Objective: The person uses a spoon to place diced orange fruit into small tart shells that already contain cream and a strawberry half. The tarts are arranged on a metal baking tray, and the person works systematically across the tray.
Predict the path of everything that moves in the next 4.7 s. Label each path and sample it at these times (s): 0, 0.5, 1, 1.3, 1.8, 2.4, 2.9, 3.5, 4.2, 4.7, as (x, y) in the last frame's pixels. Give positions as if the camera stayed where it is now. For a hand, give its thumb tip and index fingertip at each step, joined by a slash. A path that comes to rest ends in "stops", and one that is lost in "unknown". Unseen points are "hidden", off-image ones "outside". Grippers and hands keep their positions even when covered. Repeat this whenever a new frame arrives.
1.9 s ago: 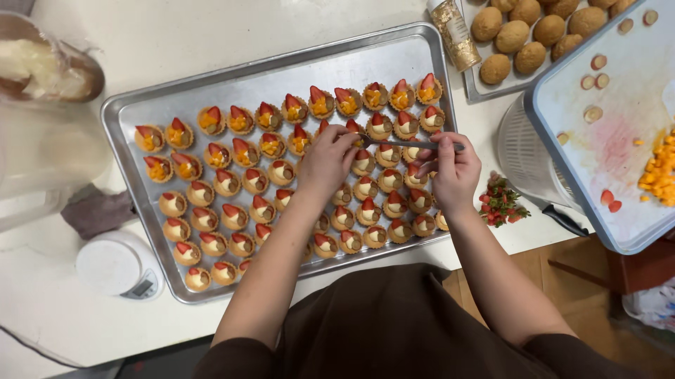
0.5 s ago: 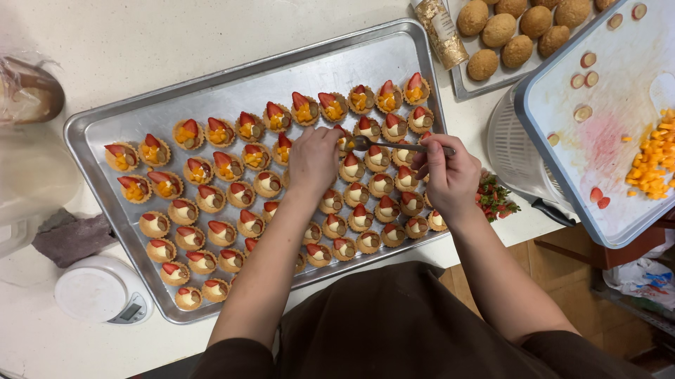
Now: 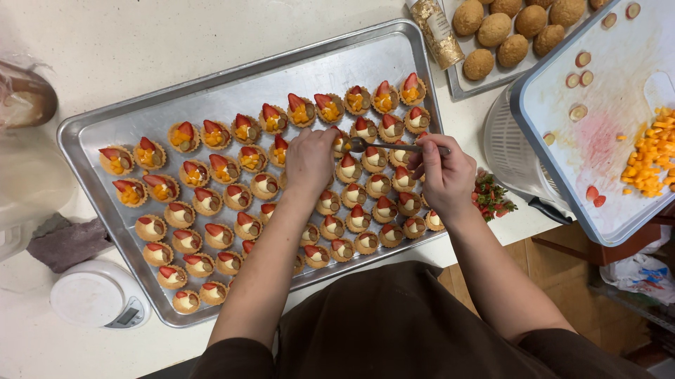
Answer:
long metal spoon: (394, 146) (393, 147) (404, 143) (401, 144) (411, 145) outside outside outside (436, 173) (425, 157)
spoonful of diced orange fruit: hidden hidden hidden hidden hidden hidden hidden (636, 164) (376, 189) (370, 162)
left hand: (327, 146)/(334, 136) (346, 151)/(345, 146) (330, 150)/(334, 141) (333, 153)/(341, 144) (331, 156)/(340, 143) (424, 183)/(431, 172) (528, 206)/(538, 196) (546, 214)/(554, 201) (371, 200)/(370, 187) (331, 154)/(331, 147)
right hand: (427, 142)/(421, 142) (421, 144)/(413, 143) (436, 140)/(429, 139) (434, 140)/(425, 139) (447, 141)/(439, 140) outside outside outside (490, 151)/(473, 158) (482, 141)/(466, 147)

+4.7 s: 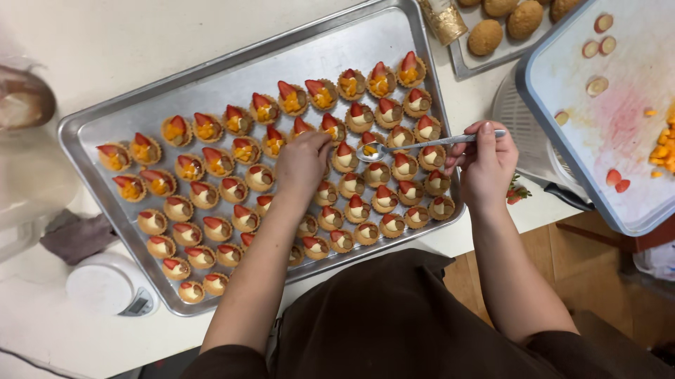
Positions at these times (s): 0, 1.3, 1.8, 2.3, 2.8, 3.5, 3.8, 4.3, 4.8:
long metal spoon: (428, 143) (421, 134) (418, 136) (427, 133) (429, 134) (429, 136) (428, 134) (430, 133) (420, 127)
spoonful of diced orange fruit: (369, 151) (361, 141) (357, 143) (369, 136) (371, 136) (372, 139) (371, 137) (372, 136) (365, 128)
left hand: (329, 143)/(329, 135) (346, 148)/(344, 133) (351, 148)/(351, 134) (337, 135)/(339, 130) (333, 140)/(336, 131) (332, 136)/(331, 132) (327, 140)/(330, 131) (321, 139)/(325, 129) (328, 139)/(329, 130)
right hand: (490, 124)/(472, 132) (478, 116)/(462, 123) (472, 120)/(455, 125) (488, 120)/(470, 125) (488, 121)/(471, 125) (489, 123)/(471, 127) (488, 122)/(470, 126) (489, 121)/(472, 124) (477, 117)/(461, 119)

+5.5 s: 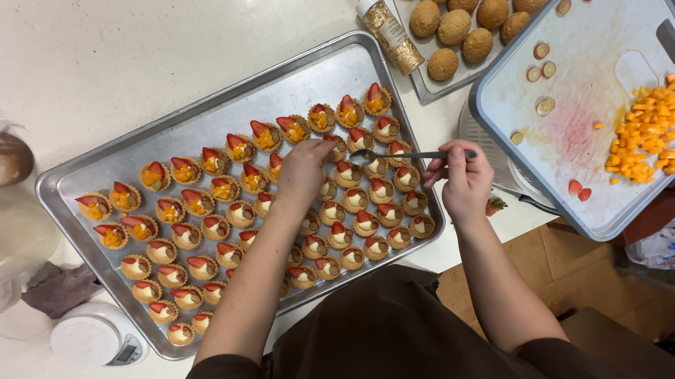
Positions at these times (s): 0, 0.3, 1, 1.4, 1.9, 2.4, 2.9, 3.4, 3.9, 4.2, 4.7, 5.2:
long metal spoon: (410, 156) (414, 157) (415, 159) (416, 164) (592, 179) outside outside (493, 172) (396, 141) (388, 140) (386, 138) (376, 138)
spoonful of diced orange fruit: hidden hidden hidden hidden hidden hidden (620, 120) (410, 165) (350, 142) (349, 141) (336, 143) (336, 143)
left hand: (327, 154)/(334, 143) (326, 154)/(331, 145) (323, 152)/(327, 143) (324, 152)/(327, 143) (400, 177)/(401, 164) (512, 189)/(510, 179) (480, 183)/(478, 173) (361, 182)/(356, 172) (344, 151)/(345, 140) (342, 144)/(344, 137) (322, 145)/(326, 134) (330, 148)/(331, 138)
right hand: (456, 149)/(442, 149) (461, 152)/(448, 153) (463, 155)/(449, 156) (463, 161)/(449, 161) outside outside outside (563, 169)/(541, 169) (434, 132)/(422, 134) (420, 135)/(411, 134) (413, 134)/(407, 134) (406, 136)/(400, 134)

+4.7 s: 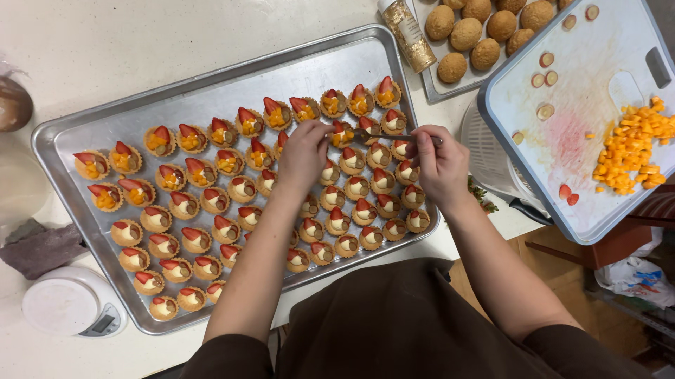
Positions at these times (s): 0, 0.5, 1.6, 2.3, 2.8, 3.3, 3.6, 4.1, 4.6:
long metal spoon: (393, 136) (384, 135) (394, 137) (412, 137) (423, 143) (426, 136) (411, 133) (403, 139) (398, 131)
left hand: (327, 139)/(333, 129) (335, 144)/(336, 134) (333, 144)/(335, 120) (340, 140)/(341, 126) (370, 143)/(375, 132) (345, 142)/(350, 133) (337, 140)/(341, 129) (339, 140)/(343, 131) (332, 139)/(332, 131)
right hand: (421, 134)/(415, 134) (414, 135)/(408, 133) (425, 136)/(416, 135) (459, 132)/(446, 132) (452, 146)/(444, 142) (460, 141)/(453, 138) (435, 140)/(428, 138) (424, 143)/(421, 144) (429, 134)/(419, 131)

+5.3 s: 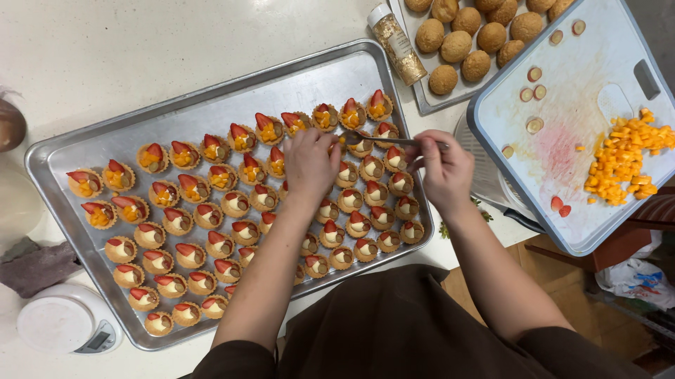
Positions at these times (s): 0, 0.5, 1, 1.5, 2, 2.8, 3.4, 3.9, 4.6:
long metal spoon: (392, 141) (412, 150) (419, 152) (404, 157) (424, 154) (494, 196) (561, 213) (658, 223) (611, 186)
left hand: (337, 146)/(333, 141) (360, 152)/(358, 149) (359, 152)/(359, 148) (353, 154)/(349, 151) (353, 158)/(349, 153) (343, 143)/(337, 135) (453, 196)/(450, 186) (520, 218)/(522, 210) (498, 205)/(499, 197)
right hand: (424, 140)/(415, 139) (438, 154)/(431, 152) (446, 156)/(439, 154) (426, 159)/(422, 157) (454, 157)/(446, 154) (538, 210)/(526, 203) (608, 233)/(591, 225) outside outside/(651, 192)

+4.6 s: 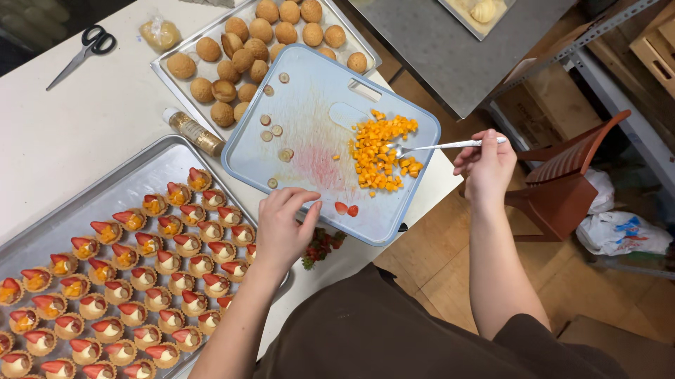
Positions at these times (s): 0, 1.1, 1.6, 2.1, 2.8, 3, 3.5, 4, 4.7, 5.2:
long metal spoon: (445, 146) (298, 195) (253, 184) (249, 181) (246, 180) (247, 180) (244, 183) (257, 182) (248, 185) (250, 185)
spoonful of diced orange fruit: (388, 152) (248, 216) (215, 197) stops
left hand: (318, 206)/(315, 198) (231, 224)/(237, 208) (185, 216)/(182, 208) (221, 198)/(219, 191) (222, 199)/(221, 192) (219, 200)/(220, 192) (223, 202)/(222, 196) (221, 201)/(219, 198) (225, 206)/(219, 192) (226, 205)/(221, 189)
right hand: (493, 131)/(476, 138) (338, 171)/(328, 178) (280, 168)/(277, 172) (271, 169)/(270, 170) (265, 171)/(264, 172) (265, 170)/(264, 171) (262, 173)/(261, 173) (275, 171)/(275, 172) (267, 174)/(265, 176) (270, 176)/(269, 177)

